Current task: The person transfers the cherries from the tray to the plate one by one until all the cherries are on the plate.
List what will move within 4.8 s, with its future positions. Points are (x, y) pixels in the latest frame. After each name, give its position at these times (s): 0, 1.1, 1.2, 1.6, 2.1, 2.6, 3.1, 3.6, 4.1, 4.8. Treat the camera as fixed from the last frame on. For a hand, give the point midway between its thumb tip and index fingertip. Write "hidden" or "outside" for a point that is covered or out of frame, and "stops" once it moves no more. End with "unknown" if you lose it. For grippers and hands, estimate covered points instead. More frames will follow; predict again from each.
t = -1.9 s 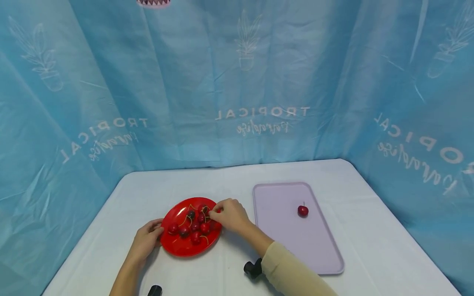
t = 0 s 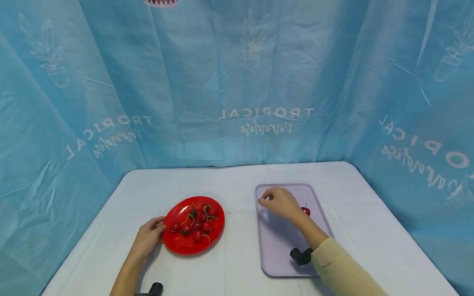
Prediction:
single red cherry: (306, 211) (306, 211) (306, 211) (306, 211) (305, 213) (307, 214) (306, 210) (293, 206) (278, 204) (250, 207)
right hand: (262, 202) (295, 203) (298, 202) (305, 203) (310, 207) (309, 208) (306, 199) (296, 198) (281, 197) (251, 200)

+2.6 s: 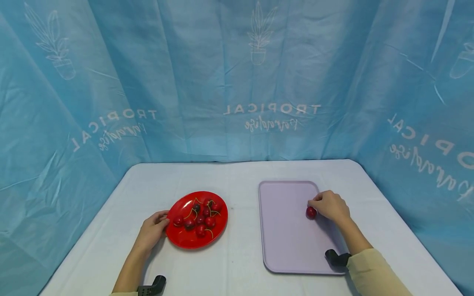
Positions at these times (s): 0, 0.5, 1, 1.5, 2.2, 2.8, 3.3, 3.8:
single red cherry: (311, 212) (310, 208) (297, 203) (282, 202) (253, 204) (229, 211) (210, 218) (197, 226)
right hand: (313, 206) (311, 197) (300, 195) (285, 194) (255, 196) (230, 203) (210, 209) (195, 217)

